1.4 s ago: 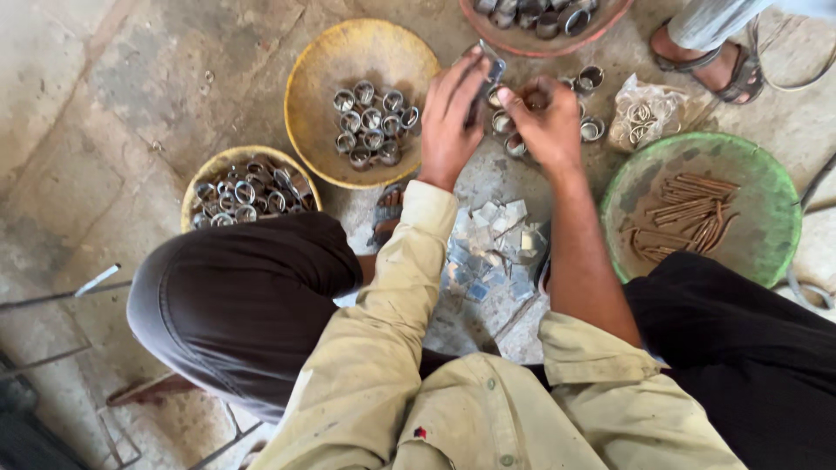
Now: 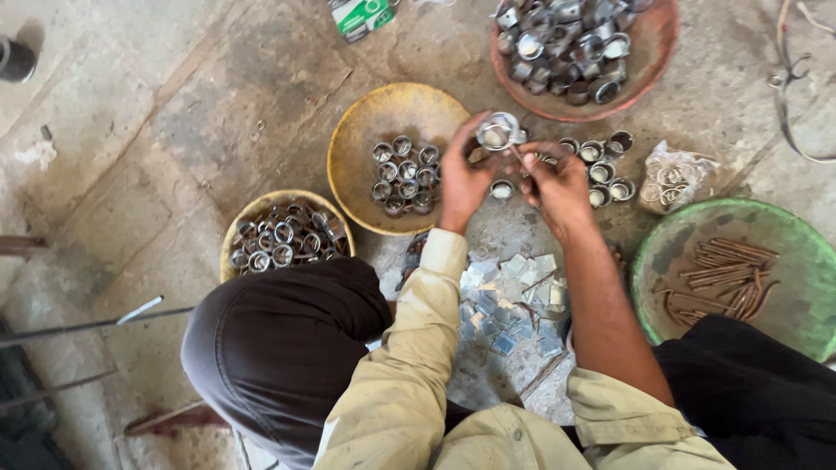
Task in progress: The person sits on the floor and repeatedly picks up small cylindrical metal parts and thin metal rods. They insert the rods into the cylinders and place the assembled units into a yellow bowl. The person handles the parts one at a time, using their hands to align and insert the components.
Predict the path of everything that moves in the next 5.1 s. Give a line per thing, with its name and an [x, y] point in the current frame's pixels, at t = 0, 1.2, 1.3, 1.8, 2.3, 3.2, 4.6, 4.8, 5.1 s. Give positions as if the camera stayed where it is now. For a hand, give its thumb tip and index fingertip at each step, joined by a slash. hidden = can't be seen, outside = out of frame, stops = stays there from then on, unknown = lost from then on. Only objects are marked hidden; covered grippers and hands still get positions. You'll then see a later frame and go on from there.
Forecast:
small metal cylinder: [496, 133] [414, 145] [419, 148] [429, 138] stops
small metal cylinder: [502, 191] [502, 191] [502, 191] [514, 190] [507, 203] [481, 129] [495, 138] [494, 163] [432, 168]
thin copper-coloured rod: [515, 151] [434, 142] [430, 142] [431, 133] [431, 133] hidden hidden hidden hidden
thin copper-coloured rod: hidden hidden hidden hidden hidden [527, 146] [507, 158] [496, 168] [429, 167]
left hand: [507, 156]/[489, 115] [428, 148]/[404, 124] [435, 149]/[411, 126] [516, 189]/[517, 170] [517, 207]/[509, 201] [497, 146]/[478, 113] [503, 161]/[488, 116] [499, 178]/[486, 145] [434, 186]/[420, 155]
right hand: [526, 157]/[522, 150] [655, 191]/[672, 184] [709, 230]/[744, 233] [683, 269]/[709, 279] [687, 265]/[700, 283] [568, 164]/[562, 155] [522, 172]/[520, 169] [505, 176]/[511, 173] [503, 186]/[503, 184]

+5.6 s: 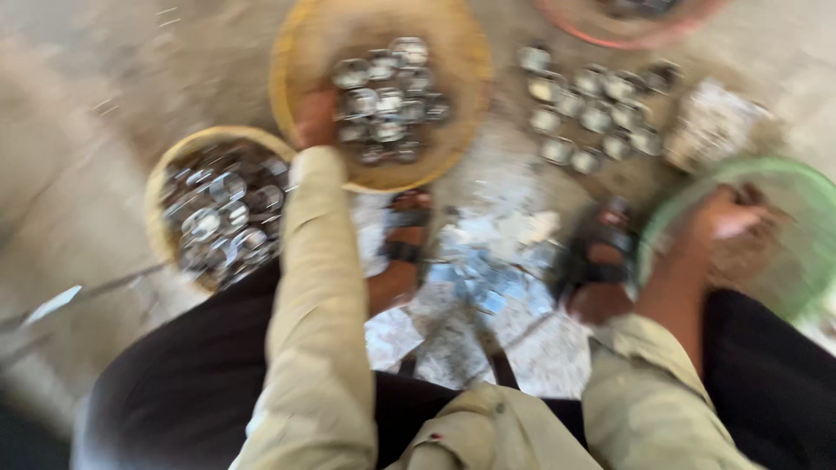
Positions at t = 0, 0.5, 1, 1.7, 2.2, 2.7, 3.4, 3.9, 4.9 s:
small metal cylinder: [393, 108] [362, 106] stops
small metal cylinder: [556, 150] [556, 150] [559, 171] [553, 146] [546, 154] [565, 157] [566, 148] [529, 102] [519, 90]
thin copper-coloured rod: [408, 112] [391, 108] [391, 108] hidden hidden hidden hidden hidden hidden
left hand: [328, 121]/[332, 107] [510, 120]/[516, 98] [555, 185]/[567, 176] [565, 172]/[566, 132] [562, 184]/[563, 143] [593, 183]/[587, 145] [584, 182]/[576, 138] [547, 153]/[527, 103] [541, 132]/[519, 84]
right hand: [734, 180]/[760, 182] [730, 244]/[770, 261] [722, 247]/[755, 268] [701, 182]/[707, 181] [643, 213]/[637, 205] [724, 230]/[739, 261] [728, 193]/[724, 191] [624, 187]/[607, 185] [624, 191]/[615, 166]

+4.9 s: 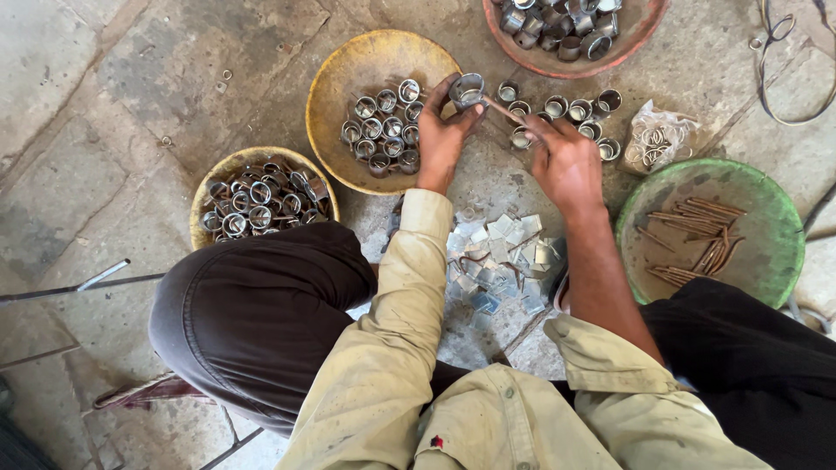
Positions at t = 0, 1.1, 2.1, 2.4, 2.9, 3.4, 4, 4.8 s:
small metal cylinder: [468, 91] [502, 93] [428, 126] [438, 121] [439, 119] hidden hidden hidden
small metal cylinder: [521, 137] [521, 137] [521, 137] [521, 137] [514, 150] [481, 90] [479, 102] [473, 92]
thin copper-coloured rod: hidden [501, 155] hidden hidden hidden [517, 100] [522, 122] [494, 113]
left hand: [479, 108]/[460, 75] [504, 121]/[493, 70] [419, 151]/[436, 125] [448, 140]/[460, 113] [514, 155]/[522, 146] [481, 97]/[480, 62] [503, 128]/[482, 83] [487, 124]/[469, 75]
right hand: [539, 137]/[528, 115] [520, 122]/[511, 129] [557, 144]/[554, 148] [625, 149]/[625, 147] [561, 153]/[562, 149] [538, 112]/[533, 107] [548, 142]/[548, 132] [518, 140]/[513, 127]

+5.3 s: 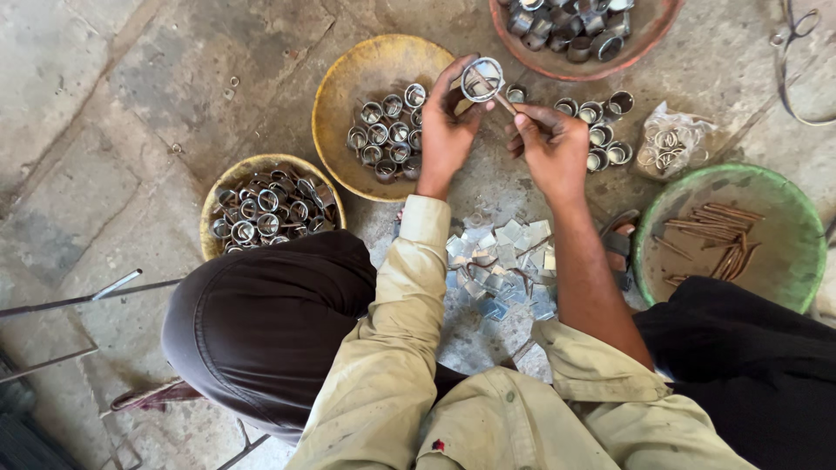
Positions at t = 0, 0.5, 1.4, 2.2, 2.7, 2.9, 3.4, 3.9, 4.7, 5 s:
small metal cylinder: [482, 80] [483, 71] hidden [378, 93] stops
small metal cylinder: [574, 171] [574, 171] [574, 171] [574, 171] [531, 184] [510, 145] [448, 100] [514, 90] [491, 71] [489, 110]
thin copper-coloured rod: [498, 97] [495, 83] hidden [399, 78] [399, 78] [399, 78] hidden hidden hidden hidden
thin copper-coloured rod: hidden hidden hidden hidden hidden hidden [504, 129] [530, 115] [511, 103] [494, 116]
left hand: [492, 104]/[474, 58] [489, 90]/[473, 47] [373, 69]/[365, 72] [528, 111]/[530, 91] [541, 188]/[548, 181] [528, 153]/[511, 126] [467, 119]/[445, 86] [498, 125]/[511, 78] [500, 101]/[477, 43] [492, 131]/[483, 90]
right hand: [520, 116]/[513, 106] [510, 96]/[506, 88] [532, 115]/[531, 111] [701, 210]/[719, 241] [681, 212]/[694, 228] [665, 146]/[662, 143] [542, 152]/[543, 139] [547, 145]/[537, 148] [530, 114]/[522, 118] [499, 132]/[504, 130]

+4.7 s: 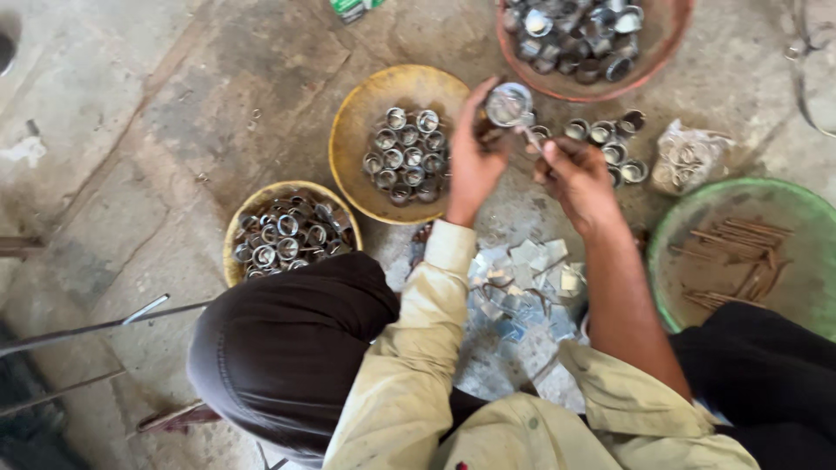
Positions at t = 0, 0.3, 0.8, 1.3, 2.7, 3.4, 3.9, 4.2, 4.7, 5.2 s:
small metal cylinder: [508, 104] [508, 141] [422, 170] [368, 189] stops
small metal cylinder: [537, 143] [537, 143] [537, 143] [537, 143] [506, 124] [506, 120] [482, 117] [487, 117] [497, 162] [443, 124]
thin copper-coloured rod: [528, 133] [510, 145] hidden hidden hidden hidden hidden hidden hidden hidden
thin copper-coloured rod: hidden hidden hidden hidden [546, 144] [526, 146] [512, 147] [514, 144] [502, 166] [446, 116]
left hand: [517, 132]/[495, 80] [508, 159]/[499, 121] [373, 193]/[371, 191] [406, 176]/[390, 145] [522, 139]/[505, 112] [510, 163]/[504, 115] [504, 155]/[480, 109] [506, 153]/[485, 106] [505, 172]/[495, 139] [451, 130]/[436, 100]
right hand: [547, 143]/[538, 147] [514, 160]/[519, 158] [610, 168]/[613, 166] [689, 257]/[711, 245] [567, 160]/[565, 155] [540, 174]/[534, 173] [532, 171]/[526, 158] [530, 168]/[524, 158] [510, 171]/[515, 172] [606, 170]/[613, 161]

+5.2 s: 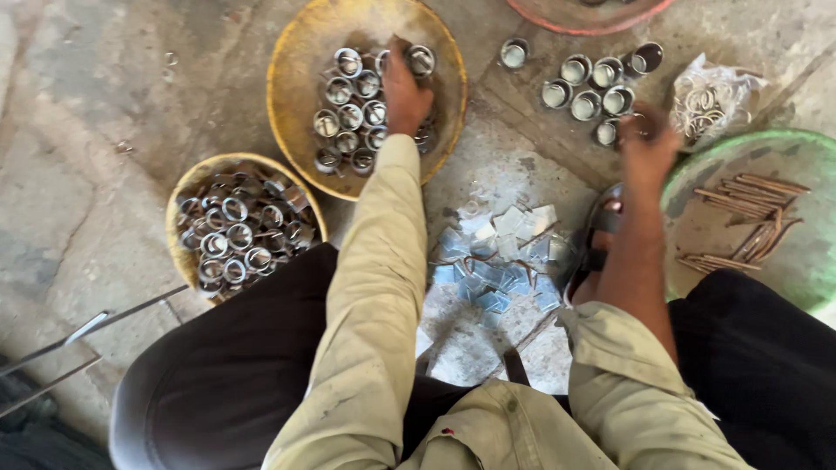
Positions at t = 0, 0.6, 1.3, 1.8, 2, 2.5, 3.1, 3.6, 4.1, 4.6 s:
small metal cylinder: [513, 54] [513, 54] [531, 68] [483, 59] [448, 65] [474, 56] [518, 60] [497, 54] [515, 59] [390, 83]
thin copper-coloured rod: hidden hidden hidden [567, 99] [533, 124] [544, 152] [547, 163] [531, 147] [537, 144] hidden
left hand: [428, 77]/[404, 38] [451, 75]/[450, 25] [539, 88]/[548, 70] [511, 82]/[496, 31] [487, 113]/[465, 59] [508, 144]/[469, 76] [523, 149]/[524, 106] [525, 148]/[489, 87] [523, 143]/[515, 85] [405, 119]/[393, 88]
right hand: [624, 121]/[634, 109] [707, 189]/[755, 190] [737, 166]/[772, 169] [610, 124]/[596, 114] [582, 149]/[571, 136] [593, 180]/[582, 164] [571, 204]/[572, 191] [551, 190]/[551, 185] [552, 168]/[549, 165] [543, 119]/[544, 109]

